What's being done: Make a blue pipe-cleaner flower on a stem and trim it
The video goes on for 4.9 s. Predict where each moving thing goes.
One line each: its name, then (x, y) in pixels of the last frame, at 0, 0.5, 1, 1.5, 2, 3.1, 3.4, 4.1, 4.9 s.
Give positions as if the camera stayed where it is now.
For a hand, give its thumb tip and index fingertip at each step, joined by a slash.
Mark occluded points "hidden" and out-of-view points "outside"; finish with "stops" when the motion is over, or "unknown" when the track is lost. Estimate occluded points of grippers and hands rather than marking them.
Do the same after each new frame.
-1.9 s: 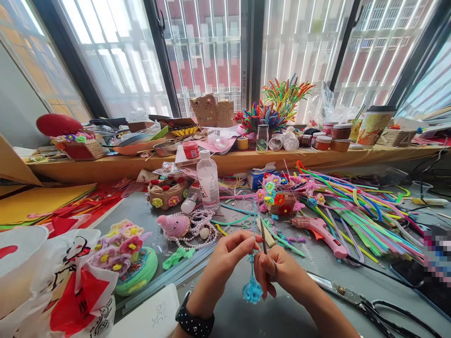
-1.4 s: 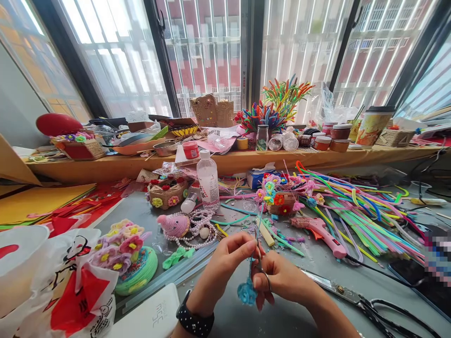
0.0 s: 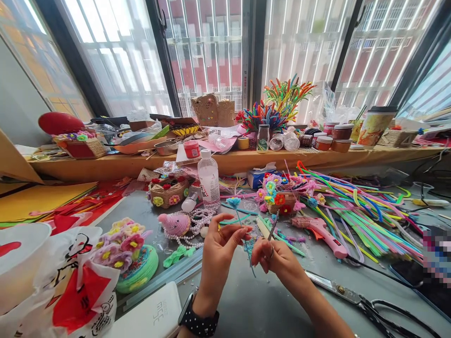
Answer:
blue pipe-cleaner flower on a stem: (235, 204) (257, 208) (260, 213) (255, 211) (261, 212) stops
small metal scissors: (271, 235) (259, 247) stops
left hand: (245, 229)/(235, 219) (251, 234)/(244, 227) (256, 238)/(248, 236) (255, 237)/(254, 242) stops
right hand: (264, 240)/(251, 268) (255, 262)/(248, 281) (252, 262)/(253, 286) (249, 257)/(259, 287) (252, 262)/(256, 286) (252, 260)/(255, 286) (251, 261)/(254, 285) (250, 256)/(259, 288) (251, 259)/(256, 289)

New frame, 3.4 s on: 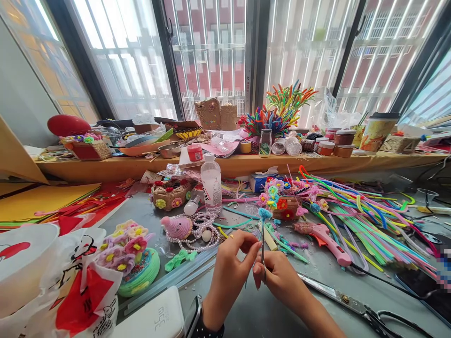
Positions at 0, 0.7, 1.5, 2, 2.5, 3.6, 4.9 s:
blue pipe-cleaner flower on a stem: (264, 216) (263, 215) (264, 215) (261, 213) (266, 216) (266, 220) (285, 214)
small metal scissors: (263, 252) (262, 250) (264, 252) (263, 250) (262, 254) (264, 252) (276, 242)
left hand: (257, 244)/(258, 249) (256, 243)/(257, 249) (256, 243)/(258, 248) (252, 239)/(254, 244) (255, 238)/(257, 247) (260, 242)/(261, 258) (260, 243)/(262, 251)
right hand: (254, 265)/(257, 290) (253, 260)/(262, 293) (254, 264)/(259, 294) (255, 260)/(259, 295) (256, 269)/(257, 293) (257, 265)/(264, 287) (265, 244)/(272, 271)

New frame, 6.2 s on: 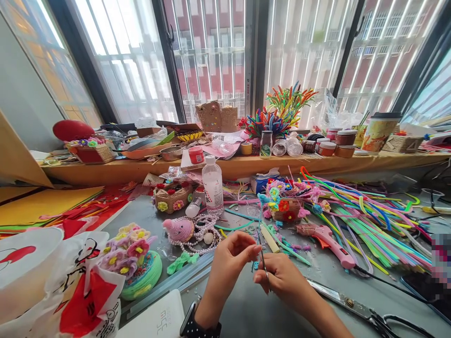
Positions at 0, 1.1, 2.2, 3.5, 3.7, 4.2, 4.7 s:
blue pipe-cleaner flower on a stem: (263, 200) (264, 199) (273, 199) (276, 199) (265, 196) (261, 197) (265, 194)
left hand: (261, 245)/(254, 245) (265, 249)/(261, 256) (267, 250)/(265, 261) (265, 248)/(259, 254) (264, 247)/(257, 255) (265, 247)/(258, 260) (265, 248)/(258, 259)
right hand: (254, 274)/(267, 295) (260, 272)/(272, 299) (261, 275)/(270, 293) (267, 278)/(269, 290) (261, 284)/(267, 290) (256, 280)/(268, 297) (258, 284)/(268, 301)

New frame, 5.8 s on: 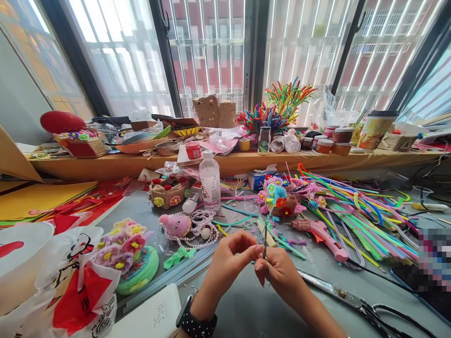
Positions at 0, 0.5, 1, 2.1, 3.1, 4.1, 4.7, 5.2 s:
blue pipe-cleaner flower on a stem: (279, 194) (273, 193) (273, 190) (275, 192) (268, 190) (279, 196) (274, 201) (273, 202)
right hand: (258, 263)/(265, 288) (260, 273)/(263, 289) (254, 271)/(266, 291) (261, 260)/(272, 289) (259, 255)/(271, 286) (256, 259)/(265, 282) (261, 266)/(266, 288) (260, 266)/(266, 291)

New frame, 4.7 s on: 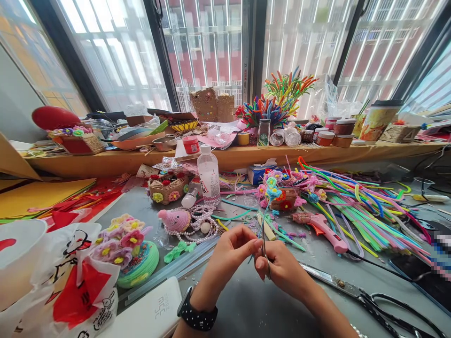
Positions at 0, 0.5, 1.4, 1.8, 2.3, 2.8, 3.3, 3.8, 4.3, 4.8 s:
blue pipe-cleaner flower on a stem: (273, 194) (272, 196) (272, 203) (268, 201) (269, 205) (270, 205) (272, 207) (270, 205) (269, 202) (273, 207)
right hand: (259, 259)/(265, 280) (259, 260)/(265, 283) (255, 264)/(265, 282) (256, 264)/(266, 283) (262, 256)/(271, 282) (262, 256)/(269, 280) (263, 252)/(268, 276) (262, 252)/(271, 279) (264, 255)/(268, 276) (259, 250)/(258, 264)

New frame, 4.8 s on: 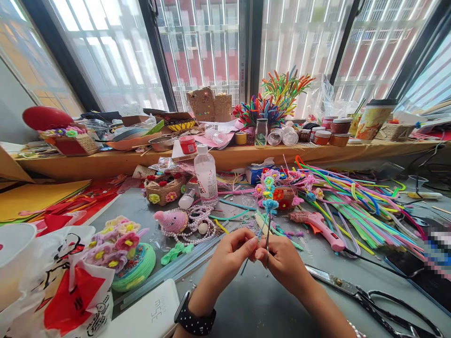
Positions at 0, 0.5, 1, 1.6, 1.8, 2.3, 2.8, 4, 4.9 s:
blue pipe-cleaner flower on a stem: (271, 207) (268, 205) (272, 208) (266, 211) (256, 214) (257, 215) (252, 215) (253, 217) (249, 211)
small metal scissors: (268, 239) (266, 239) (267, 239) (264, 240) (258, 243) (258, 244) (260, 242) (259, 239) (262, 231)
left hand: (260, 239)/(256, 254) (259, 239)/(256, 252) (258, 240)/(257, 253) (259, 239)/(259, 241) (256, 236)/(254, 243) (255, 235)/(252, 246) (250, 231)/(247, 245) (254, 236)/(251, 248) (248, 230)/(249, 239)
right hand: (256, 251)/(256, 264) (253, 249)/(257, 265) (254, 246)/(258, 265) (249, 244)/(261, 266) (243, 252)/(260, 272) (244, 257)/(257, 269) (243, 255)/(260, 261) (252, 245)/(264, 255) (251, 239)/(263, 256)

